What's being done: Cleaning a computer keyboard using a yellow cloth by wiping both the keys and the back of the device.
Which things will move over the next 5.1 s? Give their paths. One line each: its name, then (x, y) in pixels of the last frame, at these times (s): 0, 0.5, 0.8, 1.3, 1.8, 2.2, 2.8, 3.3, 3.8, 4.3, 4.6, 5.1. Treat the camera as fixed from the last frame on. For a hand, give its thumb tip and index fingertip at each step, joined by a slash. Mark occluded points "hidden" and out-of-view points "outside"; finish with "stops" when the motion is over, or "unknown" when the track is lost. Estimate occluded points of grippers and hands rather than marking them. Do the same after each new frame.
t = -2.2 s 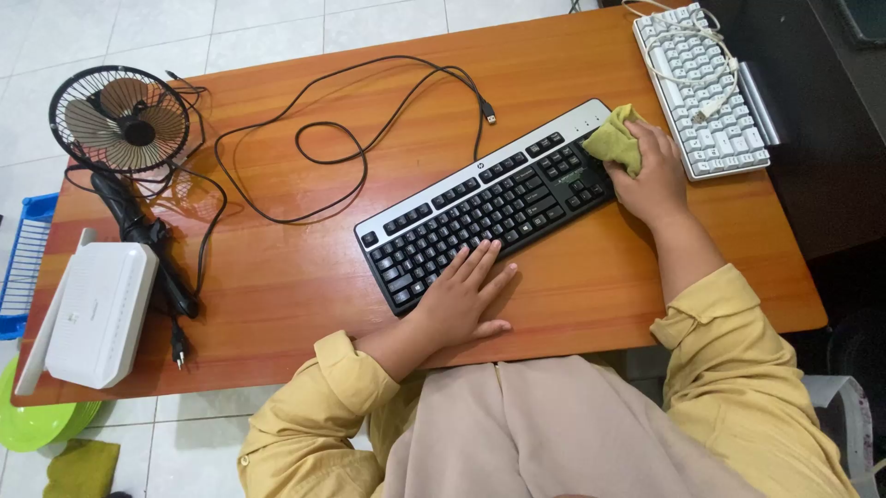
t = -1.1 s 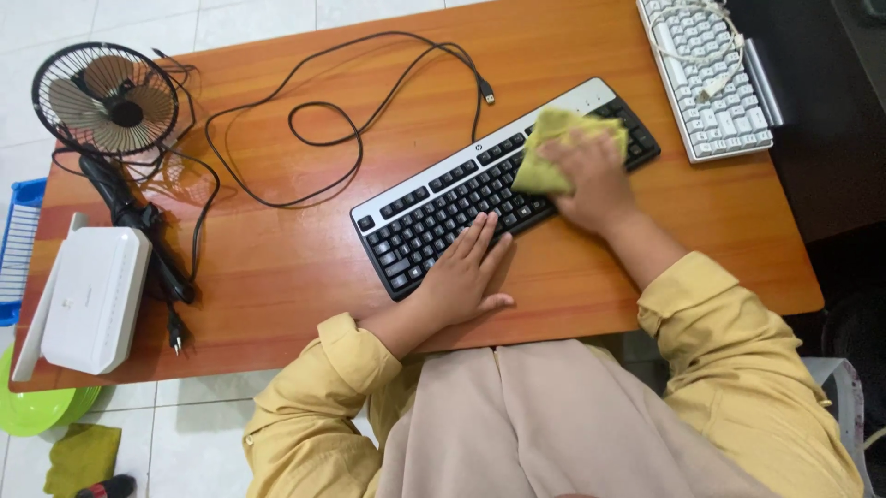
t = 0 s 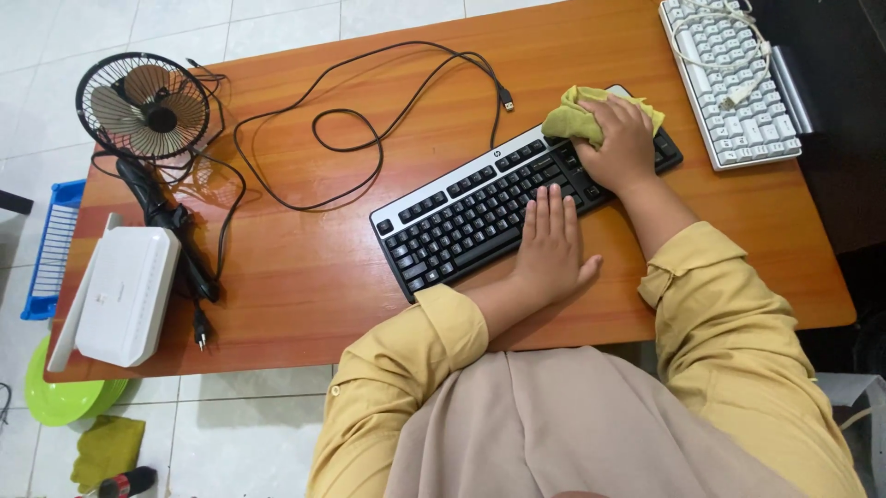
left hand: (596, 258)/(566, 199) (608, 242)/(564, 177) (596, 219)/(551, 157) (595, 230)/(560, 171) (601, 242)/(569, 185) (614, 267)/(575, 195) (588, 226)/(544, 165) (597, 247)/(564, 194) (586, 212)/(542, 160) (599, 252)/(561, 190) (601, 258)/(567, 197) (602, 262)/(590, 197)

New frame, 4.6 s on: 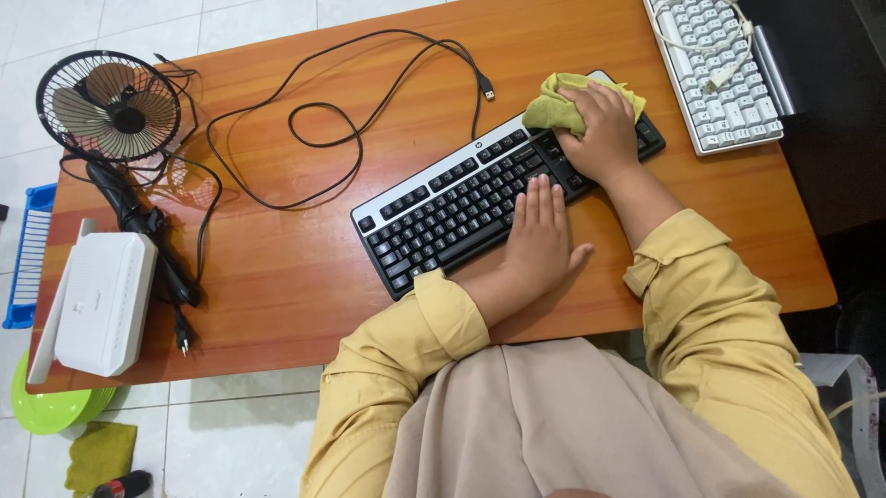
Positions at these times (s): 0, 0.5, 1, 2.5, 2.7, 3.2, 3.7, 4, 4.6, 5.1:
left hand: (589, 247)/(553, 186) (590, 251)/(576, 186) (581, 231)/(572, 176) (572, 222)/(535, 161) stops

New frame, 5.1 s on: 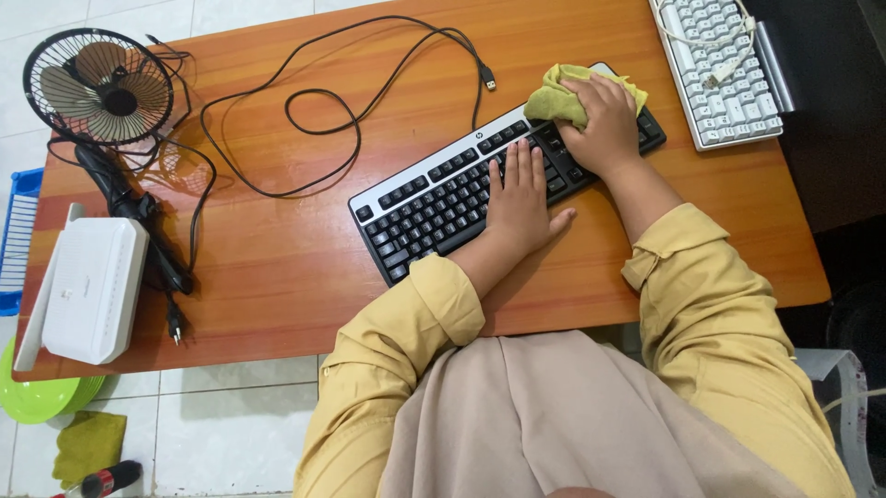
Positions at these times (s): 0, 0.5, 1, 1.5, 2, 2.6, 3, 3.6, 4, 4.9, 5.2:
left hand: (573, 212)/(534, 148) (597, 240)/(555, 169) (595, 241)/(555, 167) (595, 243)/(553, 169) (598, 243)/(594, 172) (597, 242)/(563, 167) (598, 243)/(571, 163) (596, 244)/(563, 171) stops
right hand: (556, 120)/(564, 82) (559, 121)/(564, 82) (557, 120)/(565, 81) (544, 130)/(563, 83) (563, 98)/(576, 80) (554, 139)/(560, 90) (563, 135)/(559, 94) (552, 140)/(556, 95) stops

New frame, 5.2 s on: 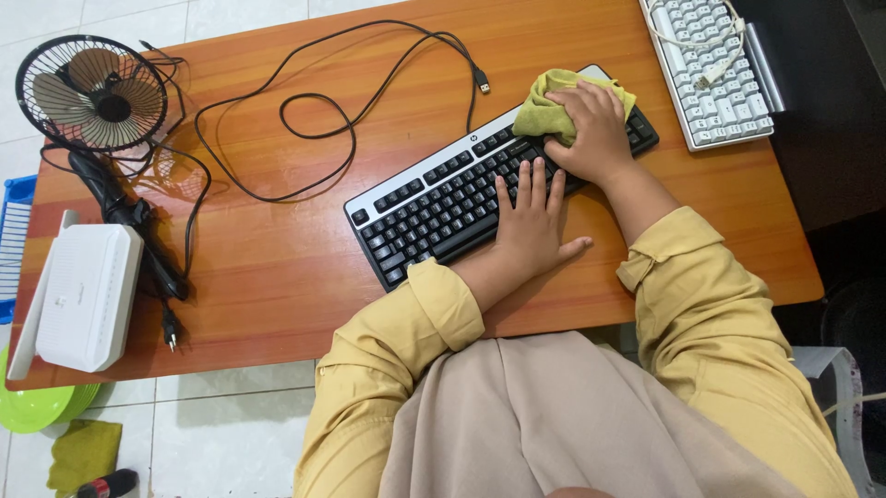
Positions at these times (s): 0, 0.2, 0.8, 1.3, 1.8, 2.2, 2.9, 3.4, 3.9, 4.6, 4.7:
yellow cleaning cloth: (561, 105) (561, 105) (561, 106) (560, 107) (559, 107) (559, 106) (523, 124) (383, 219) (472, 228) (639, 114) (644, 112)
left hand: (588, 242)/(557, 171) (588, 243)/(557, 171) (588, 243)/(557, 172) (588, 245)/(556, 172) (587, 245)/(556, 173) (587, 244)/(556, 172) (498, 341)/(510, 305) (323, 205)/(329, 163) (357, 195)/(350, 179) (403, 228)/(382, 179) (424, 247)/(398, 189)
right hand: (548, 142)/(548, 96) (548, 141)/(549, 96) (548, 142)/(549, 97) (543, 145)/(547, 98) (544, 144)/(549, 99) (544, 137)/(549, 95) (523, 152)/(501, 122) (400, 255)/(358, 233) (503, 262)/(462, 252) (641, 130)/(644, 96) (644, 123)/(652, 92)

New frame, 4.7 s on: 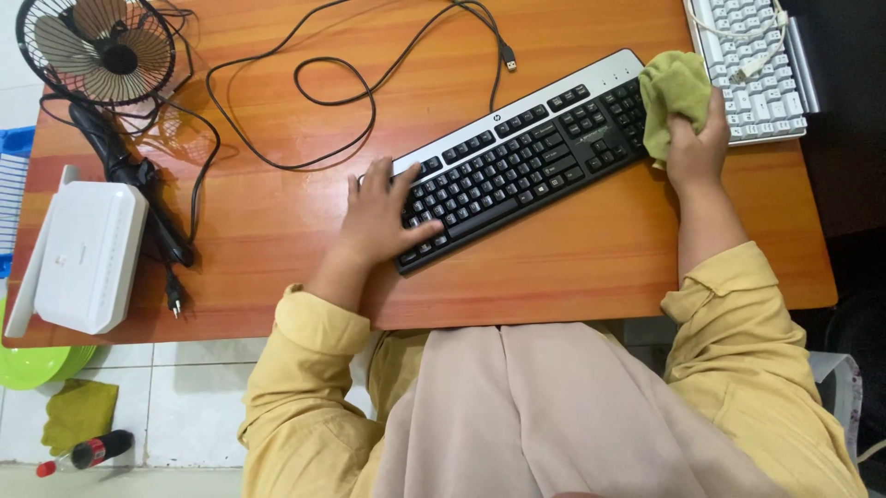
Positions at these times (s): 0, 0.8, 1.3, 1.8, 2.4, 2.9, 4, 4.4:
black and silver keyboard: (523, 160) (523, 160) (523, 160) (509, 157) (514, 161) (514, 162) (528, 151) (528, 142)
yellow cleaning cloth: (674, 101) (681, 96) (660, 101) (655, 100) (654, 103) (670, 95) (710, 89) (711, 81)
left hand: (437, 226)/(413, 163) (454, 273)/(434, 193) (376, 187)/(332, 152) (371, 187)/(355, 170) (404, 220)/(357, 167) (418, 284)/(387, 176) stops
right hand: (672, 113)/(684, 80) (694, 91)/(695, 65) (668, 108)/(679, 75) (658, 109)/(676, 79) (657, 107)/(681, 82) (683, 93)/(684, 66) (725, 88)/(704, 70) (707, 89)/(697, 62)

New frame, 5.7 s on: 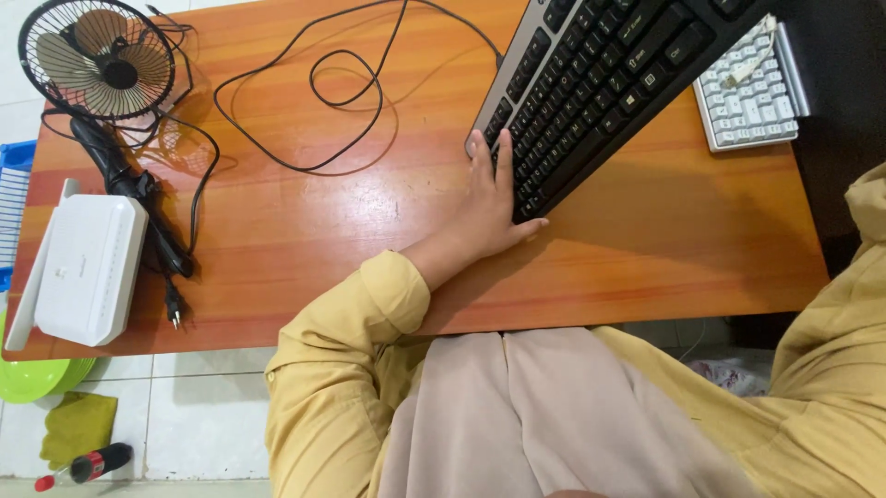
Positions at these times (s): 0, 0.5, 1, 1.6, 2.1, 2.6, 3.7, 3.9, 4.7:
black and silver keyboard: (595, 69) (614, 51) (563, 103) (499, 169) (512, 166) (506, 191) (514, 174) stops
yellow cleaning cloth: hidden hidden (608, 130) (446, 315) (442, 302) (528, 141) (519, 153) (516, 159) (495, 186)
left hand: (545, 223)/(499, 130) (584, 181)/(535, 96) (494, 130)/(514, 101) (425, 171)/(475, 163) (414, 176)/(478, 181) (412, 184)/(464, 175) (411, 179)/(466, 173) stops

